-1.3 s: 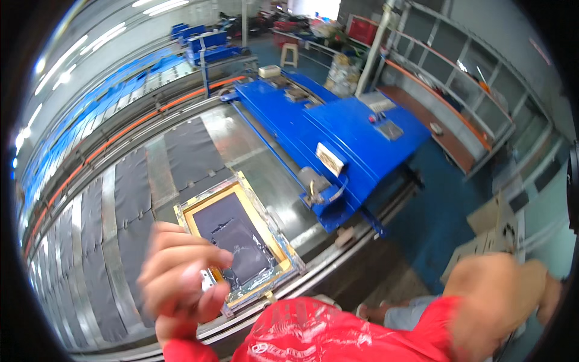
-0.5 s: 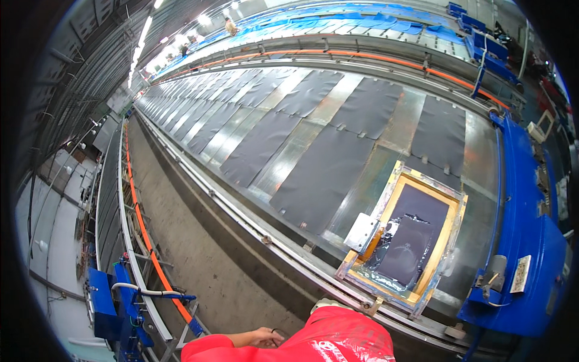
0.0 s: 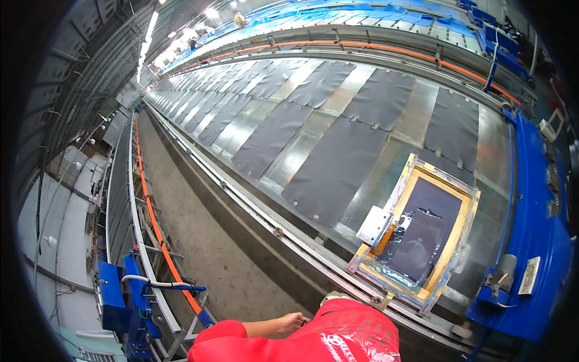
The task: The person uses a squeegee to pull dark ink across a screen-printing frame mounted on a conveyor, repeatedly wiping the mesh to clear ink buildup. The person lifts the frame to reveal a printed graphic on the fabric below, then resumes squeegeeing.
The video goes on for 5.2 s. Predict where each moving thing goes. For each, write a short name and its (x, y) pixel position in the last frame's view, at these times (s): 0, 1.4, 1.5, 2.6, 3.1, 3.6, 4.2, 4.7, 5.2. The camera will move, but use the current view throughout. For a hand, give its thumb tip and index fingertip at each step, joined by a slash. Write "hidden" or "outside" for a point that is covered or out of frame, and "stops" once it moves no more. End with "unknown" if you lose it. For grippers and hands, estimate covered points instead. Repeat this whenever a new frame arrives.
yellow wooden screen-printing frame: (418, 232) (418, 232) (418, 232) (415, 234) (416, 235) (415, 234) (416, 233) (414, 233) (406, 219)
metal-handled squeegee: (376, 228) (376, 228) (376, 228) (375, 225) (408, 261) (425, 229) (425, 236) (413, 266) (392, 261)
left hand: (305, 320)/(311, 322) (311, 313)/(309, 317) (311, 312)/(309, 317) (363, 226)/(360, 225) (393, 260)/(398, 253) (411, 229)/(415, 222) (409, 234)/(417, 232) (399, 265)/(408, 262) (376, 268)/(391, 259)
right hand: (405, 315)/(401, 317) outside outside (464, 242)/(464, 239) (465, 243)/(465, 241) (464, 244)/(464, 242) (463, 245)/(463, 243) (463, 243)/(463, 241) (464, 224)/(462, 222)

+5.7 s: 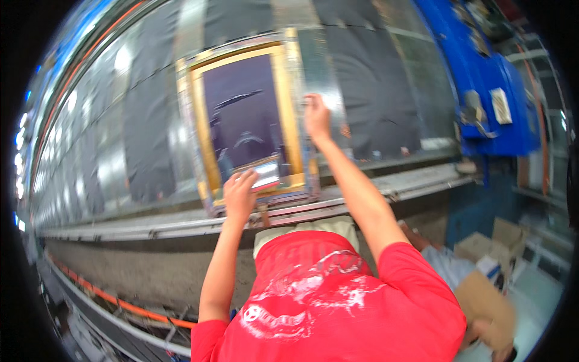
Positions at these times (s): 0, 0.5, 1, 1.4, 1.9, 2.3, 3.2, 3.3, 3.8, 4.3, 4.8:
yellow wooden screen-printing frame: (244, 119) (241, 128) (243, 128) (242, 125) (244, 127) (187, 137) (154, 157) (157, 154) (154, 154) (157, 154) (126, 160)
metal-handled squeegee: (258, 175) (246, 193) (245, 131) (239, 124) (252, 174) (197, 183) (154, 192) (148, 164) (155, 186) (158, 183) (129, 200)
left hand: (250, 190)/(256, 174) (239, 203)/(247, 190) (234, 141)/(242, 131) (230, 132)/(238, 123) (245, 180)/(252, 168) (195, 197)/(196, 180) (151, 200)/(153, 190) (144, 170)/(148, 162) (150, 187)/(154, 181) (153, 185)/(157, 179) (129, 209)/(128, 199)
right hand: (309, 98)/(306, 97) (302, 101)/(301, 100) (305, 102)/(304, 101) (303, 103)/(303, 102) (307, 96)/(306, 96) (237, 102)/(238, 99) (188, 130)/(189, 127) (191, 129)/(192, 126) (188, 128)/(190, 127) (191, 127)/(193, 125) (141, 133)/(143, 130)

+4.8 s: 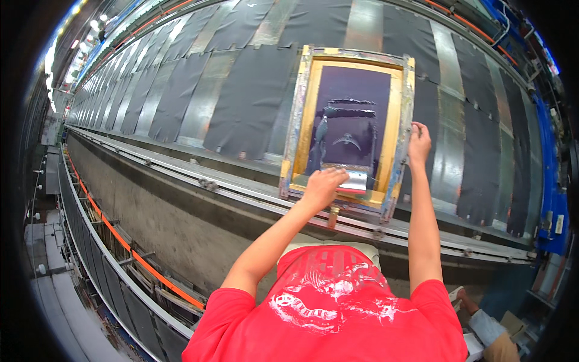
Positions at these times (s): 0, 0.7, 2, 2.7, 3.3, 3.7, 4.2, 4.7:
yellow wooden screen-printing frame: (348, 129) (247, 116) (250, 120) (230, 110) (180, 112) (184, 114) stops
metal-handled squeegee: (345, 178) (231, 156) (247, 110) (214, 146) (165, 146) (175, 120) (173, 134) (175, 133)
left hand: (333, 188)/(344, 175) (223, 167)/(231, 155) (239, 113)/(248, 109) (207, 154)/(214, 144) (162, 154)/(166, 145) (170, 121)/(176, 117) (169, 133)/(174, 129) (172, 133)/(177, 130)
right hand: (413, 126)/(411, 124) (298, 110)/(298, 109) (302, 114)/(303, 114) (274, 95)/(276, 95) (208, 102)/(211, 102) (212, 104)/(214, 104) (213, 104)/(216, 104) (217, 103)/(220, 103)

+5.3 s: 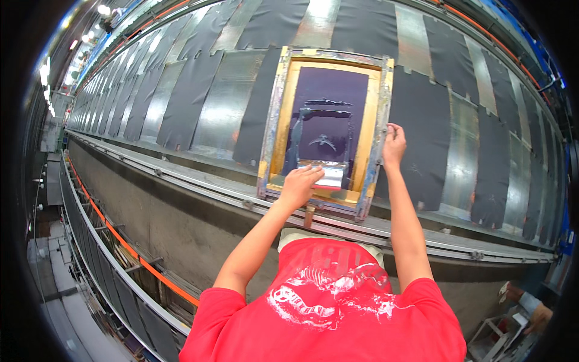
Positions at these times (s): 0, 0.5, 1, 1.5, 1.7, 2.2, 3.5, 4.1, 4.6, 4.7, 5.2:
yellow wooden screen-printing frame: (327, 128) (284, 128) (284, 129) (284, 127) (285, 129) (266, 120) (198, 119) (199, 119) (193, 114) (179, 111) (150, 115)
metal-handled squeegee: (322, 175) (267, 180) (283, 119) (281, 120) (283, 135) (255, 158) (193, 118) (195, 120) (177, 146) (166, 142) (140, 140)
left hand: (312, 188)/(323, 173) (259, 187)/(268, 176) (272, 121)/(283, 117) (271, 124)/(281, 119) (271, 136)/(282, 131) (246, 165)/(254, 154) (186, 121)/(192, 117) (188, 124)/(195, 119) (171, 151)/(175, 142) (163, 148)/(165, 139) (137, 147)/(139, 139)
right hand: (391, 127)/(389, 125) (342, 124)/(342, 123) (342, 126)/(342, 126) (341, 124)/(341, 124) (342, 125)/(343, 125) (321, 105)/(322, 104) (230, 111)/(233, 111) (233, 110)/(237, 110) (218, 96)/(222, 96) (201, 97)/(205, 96) (166, 107)/(169, 106)

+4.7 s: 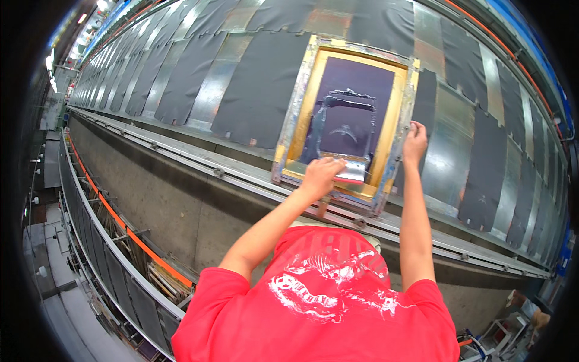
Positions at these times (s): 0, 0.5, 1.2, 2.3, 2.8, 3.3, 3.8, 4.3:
yellow wooden screen-printing frame: (347, 119) (264, 103) (263, 108) (256, 100) (193, 93) stops
metal-handled squeegee: (343, 168) (248, 144) (264, 97) (238, 138) (179, 124) (182, 112) (181, 119) (187, 109)
left hand: (331, 175)/(343, 163) (239, 154)/(248, 142) (253, 100)/(263, 95) (231, 145)/(239, 134) (174, 131)/(179, 121) (176, 114)/(182, 108) (176, 119)/(182, 113) (181, 111)/(188, 106)
right hand: (413, 124)/(411, 122) (320, 104)/(321, 103) (319, 106)/(320, 106) (308, 87)/(310, 86) (225, 86)/(229, 85) stops

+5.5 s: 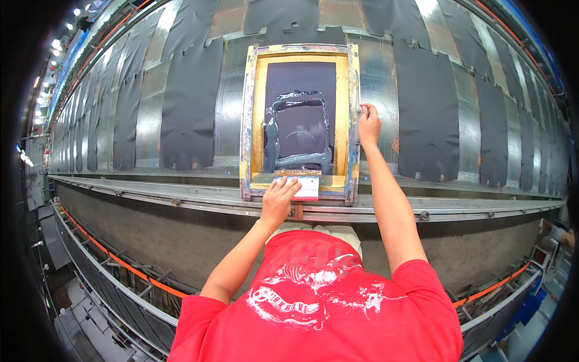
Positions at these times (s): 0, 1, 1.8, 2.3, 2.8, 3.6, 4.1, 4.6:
yellow wooden screen-printing frame: (300, 121) (299, 122) (235, 115) (200, 127) (200, 127) (203, 126) (172, 125) (134, 138)
metal-handled squeegee: (297, 185) (300, 108) (235, 164) (193, 179) (195, 118) (200, 150) (166, 163) (131, 170)
left hand: (287, 194)/(299, 182) (287, 114)/(298, 107) (229, 174)/(235, 160) (189, 187)/(193, 176) (186, 124)/(193, 117) (191, 151)/(198, 145) (162, 171)/(163, 162) (130, 174)/(130, 167)
right hand: (365, 108)/(362, 107) (363, 109)/(362, 108) (296, 92)/(297, 91) (245, 108)/(247, 108) (244, 109)/(246, 108) (248, 108)/(251, 106) (201, 101)/(205, 98) (152, 124)/(155, 120)

